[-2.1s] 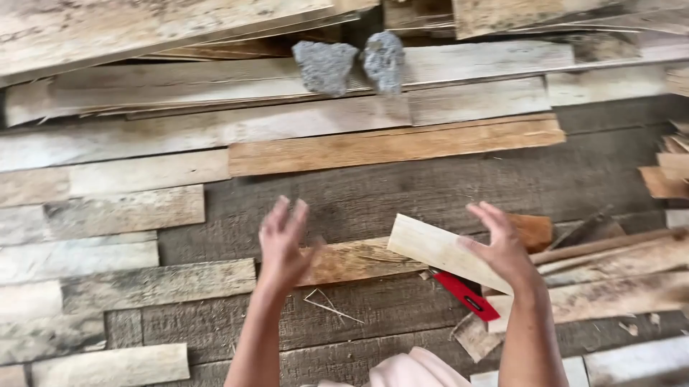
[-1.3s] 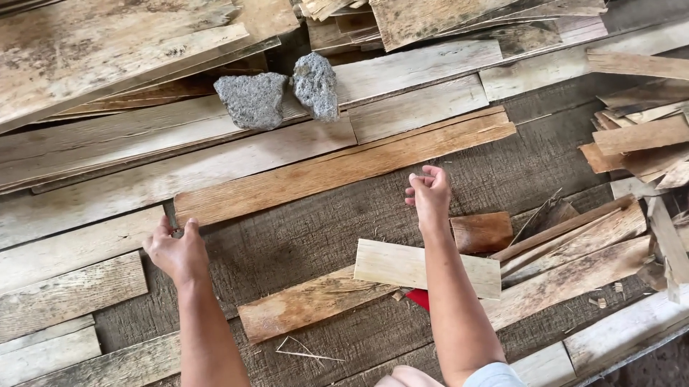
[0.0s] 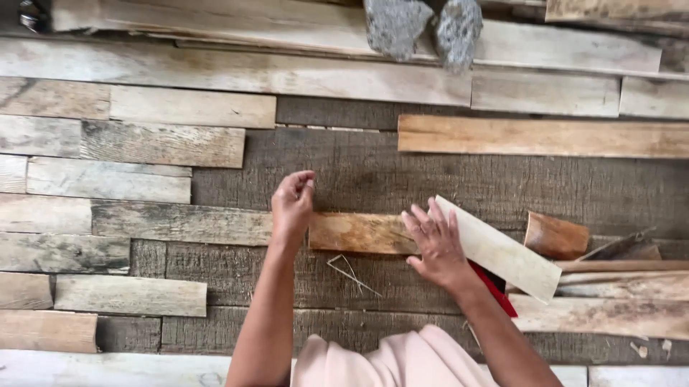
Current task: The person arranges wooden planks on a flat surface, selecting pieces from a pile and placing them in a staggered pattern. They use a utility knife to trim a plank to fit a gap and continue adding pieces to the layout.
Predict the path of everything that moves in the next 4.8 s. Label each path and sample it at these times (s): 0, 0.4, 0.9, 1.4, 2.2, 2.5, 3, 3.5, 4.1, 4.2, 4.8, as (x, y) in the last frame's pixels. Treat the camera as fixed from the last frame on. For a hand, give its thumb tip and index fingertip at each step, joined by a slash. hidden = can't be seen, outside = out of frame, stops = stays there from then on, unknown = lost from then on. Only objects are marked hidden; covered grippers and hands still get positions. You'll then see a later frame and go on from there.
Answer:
long orange-brown plank: (560, 138) (560, 138) (560, 138) (560, 138) (560, 138) (560, 138) (560, 138) (593, 128) (601, 132) (598, 129) (604, 122)
short mottled orange plank: (366, 233) (412, 171) (356, 92) (355, 117) (351, 116) stops
left hand: (312, 182)/(314, 174) (300, 166)/(307, 149) (403, 183)/(412, 156) (282, 145)/(279, 116) (292, 134)/(285, 115) (293, 134)/(286, 115) (293, 133)/(285, 115) (302, 137)/(296, 110) (453, 166)/(458, 137) (454, 157)/(456, 134) (444, 143)/(449, 128)
right hand: (410, 261)/(403, 216) (415, 248)/(429, 192) (401, 146)/(411, 89) (384, 146)/(382, 104) (411, 142)/(419, 117) (412, 143)/(419, 117) (413, 142)/(421, 118) (444, 144)/(448, 121) (505, 153)/(526, 145) (504, 149)/(523, 142) (502, 141)/(524, 131)

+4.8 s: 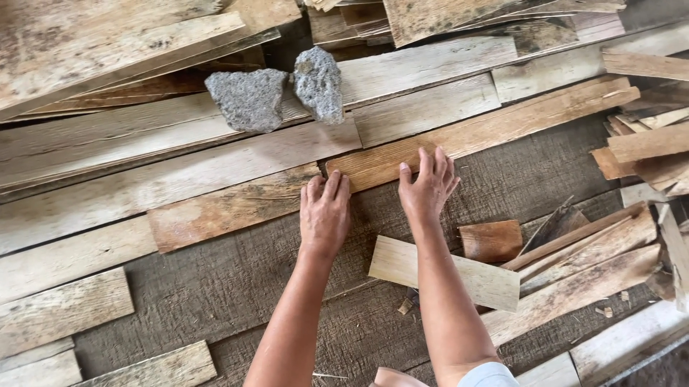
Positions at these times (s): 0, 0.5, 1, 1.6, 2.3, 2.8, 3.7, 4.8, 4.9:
left hand: (345, 196)/(343, 180) (341, 195)/(342, 182) (342, 195)/(340, 181) (337, 198)/(337, 184) (336, 197)/(337, 184) (350, 194)/(345, 183) (447, 173)/(434, 156) (455, 173)/(442, 155) (455, 175)/(444, 155)
right hand: (403, 168)/(420, 151) (402, 168)/(419, 150) (399, 169)/(416, 151) (400, 168)/(416, 152) (418, 149)/(430, 134) (422, 156)/(442, 132) (539, 109)/(549, 91) (541, 107)/(561, 85) (540, 124)/(548, 108)

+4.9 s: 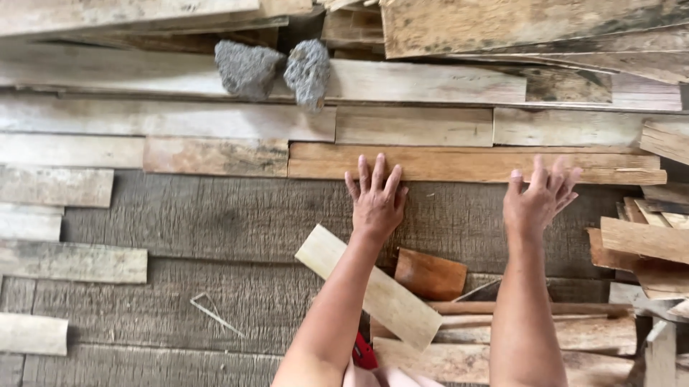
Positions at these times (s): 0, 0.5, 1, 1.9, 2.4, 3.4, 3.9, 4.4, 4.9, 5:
short pale cream plank: (371, 289) (360, 274) (334, 307) (350, 326) stops
tan plank with dark central stain: (474, 363) (474, 363) (504, 382) (358, 324) (244, 261) (233, 189) stops
left hand: (405, 191)/(400, 168) (322, 276)/(319, 260) (328, 346)/(323, 325) (251, 327)/(261, 310) (122, 289)/(141, 292) (116, 208)/(108, 187) (121, 209)/(99, 189) stops
right hand: (516, 171)/(535, 158) (391, 323)/(406, 283) (390, 367)/(386, 350) (296, 318)/(284, 307) (347, 278)/(354, 263) (310, 207)/(324, 195) (316, 208)/(331, 194) (317, 208)/(333, 192) (308, 210)/(326, 194) (309, 210)/(327, 194)

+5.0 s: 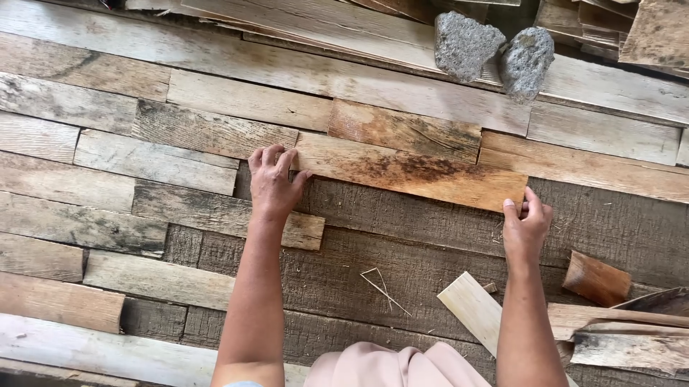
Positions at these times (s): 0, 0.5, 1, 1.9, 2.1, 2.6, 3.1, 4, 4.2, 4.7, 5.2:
tan plank with dark central stain: (411, 172) (407, 172) (403, 171) (407, 171) (407, 171) (426, 186) (425, 179) (414, 171) (412, 171) (405, 170) (405, 169)
left hand: (308, 173)/(294, 151) (309, 177)/(299, 153) (309, 175)/(299, 151) (310, 174)/(299, 148) (301, 169)/(292, 142) (275, 173)/(288, 145) (268, 175)/(282, 142) (299, 170)/(296, 151) (311, 170)/(299, 153) stops
right hand: (507, 204)/(526, 191) (507, 204)/(526, 191) (504, 205)/(522, 189) (515, 202)/(531, 189) (511, 201)/(528, 187) (552, 223)/(553, 216) (538, 224)/(559, 204) (518, 200)/(531, 183) (517, 203)/(535, 183) (508, 204)/(524, 186) (508, 203)/(528, 182)

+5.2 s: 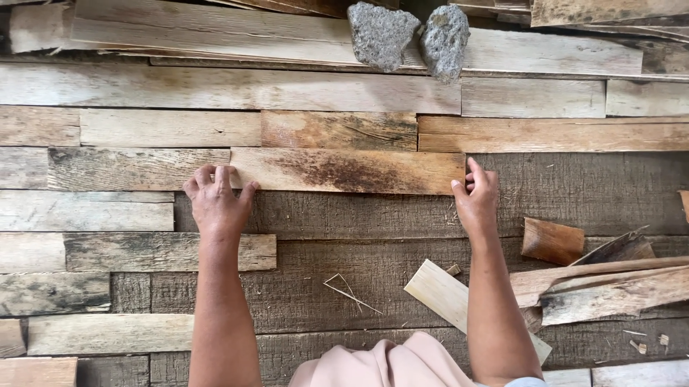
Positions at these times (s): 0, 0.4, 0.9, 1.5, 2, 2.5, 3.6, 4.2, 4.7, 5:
short pale cream plank: (452, 300) (452, 300) (452, 300) (475, 315) (490, 324) (473, 320) stops
orange grained plank with dark end: (622, 297) (622, 297) (622, 297) (622, 297) (670, 306) outside (339, 214) (289, 208) (288, 209) (282, 209)
narrow reddish-brown wood strip: (598, 272) (598, 272) (598, 272) (598, 272) (598, 272) (600, 293) (525, 283) stops
left hand: (252, 188)/(232, 177) (319, 183)/(309, 152) (339, 181)/(327, 153) (414, 307)/(423, 284) (497, 347)/(510, 327) (572, 365)/(555, 311) (236, 279)/(212, 259) (176, 246)/(173, 216) (181, 238)/(177, 215) (182, 225)/(170, 218)
right hand: (454, 186)/(469, 162) (408, 193)/(416, 167) (398, 196)/(404, 168) (488, 291)/(488, 276) (547, 319)/(548, 293) outside (443, 238)/(443, 229) (387, 216)/(389, 207) (382, 219)/(389, 208) (376, 220)/(385, 204)

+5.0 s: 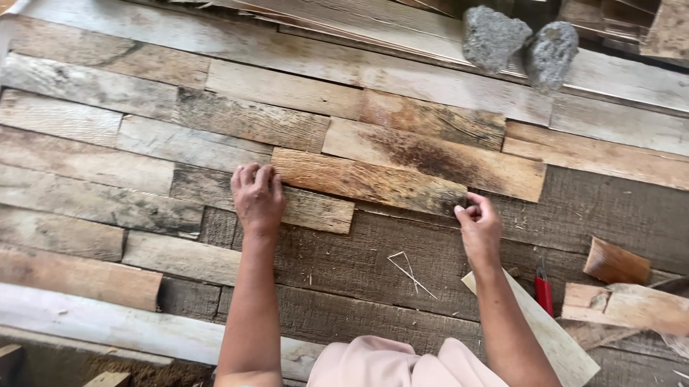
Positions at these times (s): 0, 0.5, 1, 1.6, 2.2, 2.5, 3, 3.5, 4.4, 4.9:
short pale cream plank: (533, 328) (533, 328) (533, 328) (533, 328) (533, 328) (533, 328) (533, 328) (538, 328) (594, 383) outside
narrow reddish-brown wood strip: (587, 301) (587, 301) (587, 301) (587, 301) (587, 301) (587, 301) (587, 301) (587, 301) outside (624, 246)
curved peach wood piece: (649, 309) (649, 309) (649, 309) (649, 309) (649, 309) (649, 309) (649, 309) (649, 309) outside outside
left hand: (277, 178)/(271, 169) (280, 177)/(271, 169) (276, 173)/(267, 165) (316, 232)/(290, 199) (275, 195)/(255, 175) (276, 195)/(254, 177) (300, 209)/(273, 184) (464, 319)/(472, 285) (545, 324)/(554, 304) (496, 291)/(504, 287)
right hand: (454, 210)/(465, 197) (456, 211)/(466, 199) (471, 211)/(470, 198) (462, 215)/(470, 201) (384, 249)/(378, 234) (370, 252)/(363, 232) (425, 272)/(425, 252) (488, 318)/(487, 290) (594, 313)/(584, 307) (582, 374)/(581, 373)

